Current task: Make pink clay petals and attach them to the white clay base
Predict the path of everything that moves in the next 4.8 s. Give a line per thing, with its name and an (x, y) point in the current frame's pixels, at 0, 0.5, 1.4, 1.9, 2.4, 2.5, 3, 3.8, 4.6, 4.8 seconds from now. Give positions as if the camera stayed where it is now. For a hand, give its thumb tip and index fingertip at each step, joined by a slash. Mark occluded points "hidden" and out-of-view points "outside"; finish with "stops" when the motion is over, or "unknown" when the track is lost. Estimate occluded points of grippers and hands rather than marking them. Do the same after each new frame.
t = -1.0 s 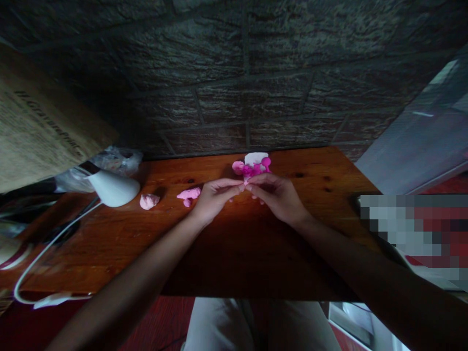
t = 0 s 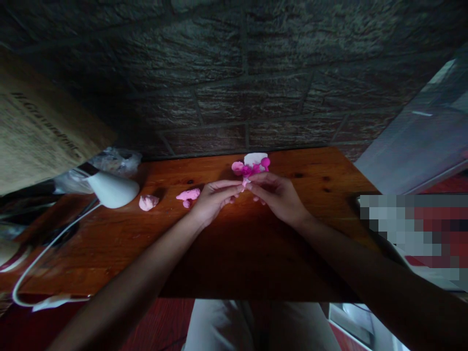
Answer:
small pink clay rosebud: (246, 183) (246, 182) (245, 186) (245, 189) (245, 188) (246, 189) (247, 183) (247, 189) (248, 190) (248, 197)
left hand: (246, 190)/(244, 185) (245, 188)/(244, 184) (247, 194)/(244, 187) (245, 194)/(241, 187) (244, 191)/(242, 187) (244, 192)/(243, 187) (243, 187)/(245, 178) (244, 193)/(245, 184) (215, 176)/(215, 171) (191, 182)/(190, 180)
right hand: (245, 186)/(246, 183) (244, 188)/(245, 183) (244, 193)/(243, 188) (243, 197)/(244, 189) (244, 196)/(243, 189) (243, 196)/(243, 190) (247, 189)/(245, 185) (242, 198)/(243, 192) (245, 195)/(246, 193) (247, 201)/(244, 199)

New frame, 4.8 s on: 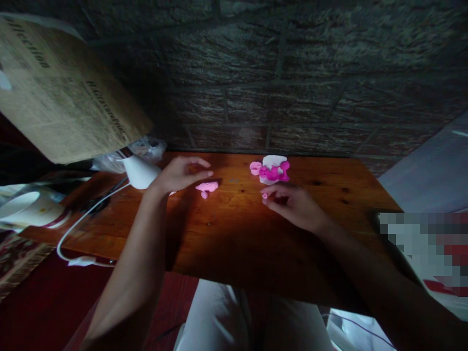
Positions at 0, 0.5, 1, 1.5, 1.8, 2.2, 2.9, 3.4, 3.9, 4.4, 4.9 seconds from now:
small pink clay rosebud: (265, 196) (260, 208) stops
elongated pink clay lump: (207, 187) (217, 184) (249, 194) (245, 192) (248, 186) (248, 184) (203, 187) stops
small pink clay petal piece: hidden hidden hidden hidden hidden hidden (252, 189) (257, 187) (255, 186) (258, 192) (265, 180)
left hand: (213, 175)/(211, 173) (222, 186)/(220, 187) (254, 200)/(256, 196) (251, 198)/(252, 191) (250, 188)/(247, 180) (251, 181)/(246, 178) (228, 176)/(228, 167) (259, 194)/(259, 183) (260, 193)/(256, 188) (258, 196)/(262, 194) (259, 202)/(259, 200)
right hand: (263, 200)/(260, 198) (262, 214)/(256, 202) (254, 196)/(248, 191) (250, 196)/(247, 197) (258, 190)/(254, 189) (250, 192)/(247, 188) (257, 191)/(251, 187) (262, 187)/(258, 186) (258, 189)/(252, 191) (259, 195)/(255, 194) (271, 183)/(267, 182)

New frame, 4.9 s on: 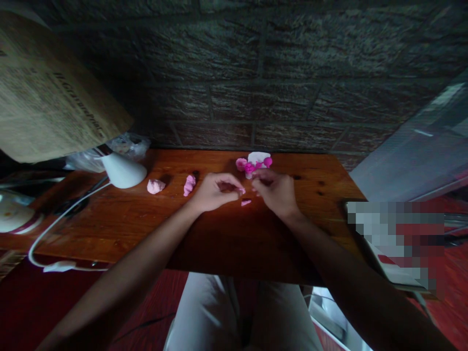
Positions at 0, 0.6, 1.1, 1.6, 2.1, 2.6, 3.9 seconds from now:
small pink clay rosebud: (246, 203) (246, 203) (246, 203) (246, 203) (238, 181) stops
left hand: (244, 196)/(244, 195) (201, 181)/(203, 181) (224, 187)/(224, 182) (248, 205)/(250, 206) (243, 187)/(245, 179) (244, 186)/(240, 180) (244, 188)/(239, 182)

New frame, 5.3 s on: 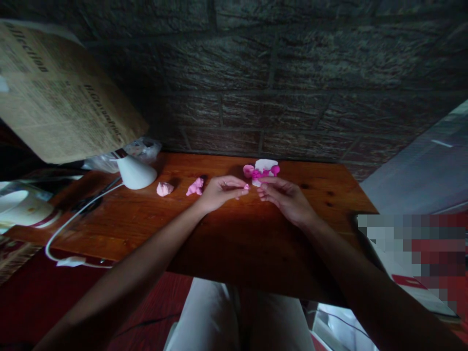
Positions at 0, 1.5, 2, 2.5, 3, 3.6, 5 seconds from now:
left hand: (250, 193)/(247, 187) (248, 189)/(245, 184) (249, 190)/(247, 185) (249, 189)/(250, 184) (248, 185)/(252, 184) stops
right hand: (263, 185)/(258, 180) (258, 192)/(255, 194) (260, 187)/(254, 183) (257, 190)/(252, 193) (257, 190)/(253, 187) (259, 188)/(254, 184) (257, 188)/(256, 188)

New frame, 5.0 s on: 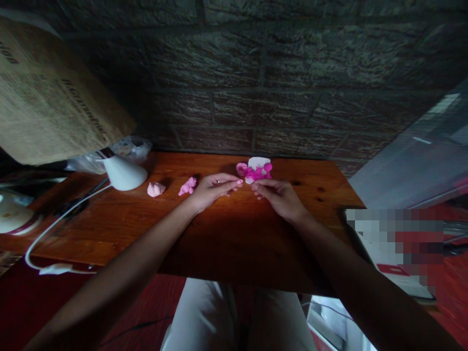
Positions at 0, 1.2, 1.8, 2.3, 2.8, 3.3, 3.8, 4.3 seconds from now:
right hand: (250, 188)/(249, 188) (252, 190)/(252, 183) (255, 186)/(255, 178) (252, 189)/(254, 181) (250, 190)/(251, 183) (248, 190)/(248, 182) (250, 187)/(248, 181) (248, 189)/(249, 192)

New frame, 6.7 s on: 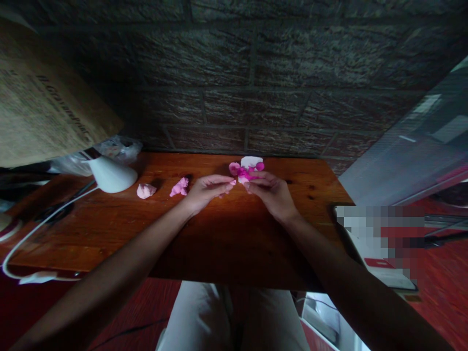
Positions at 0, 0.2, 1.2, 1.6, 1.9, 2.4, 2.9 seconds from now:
right hand: (243, 184)/(246, 179) (241, 188)/(243, 181) (237, 190)/(240, 180) (237, 190)/(236, 182) stops

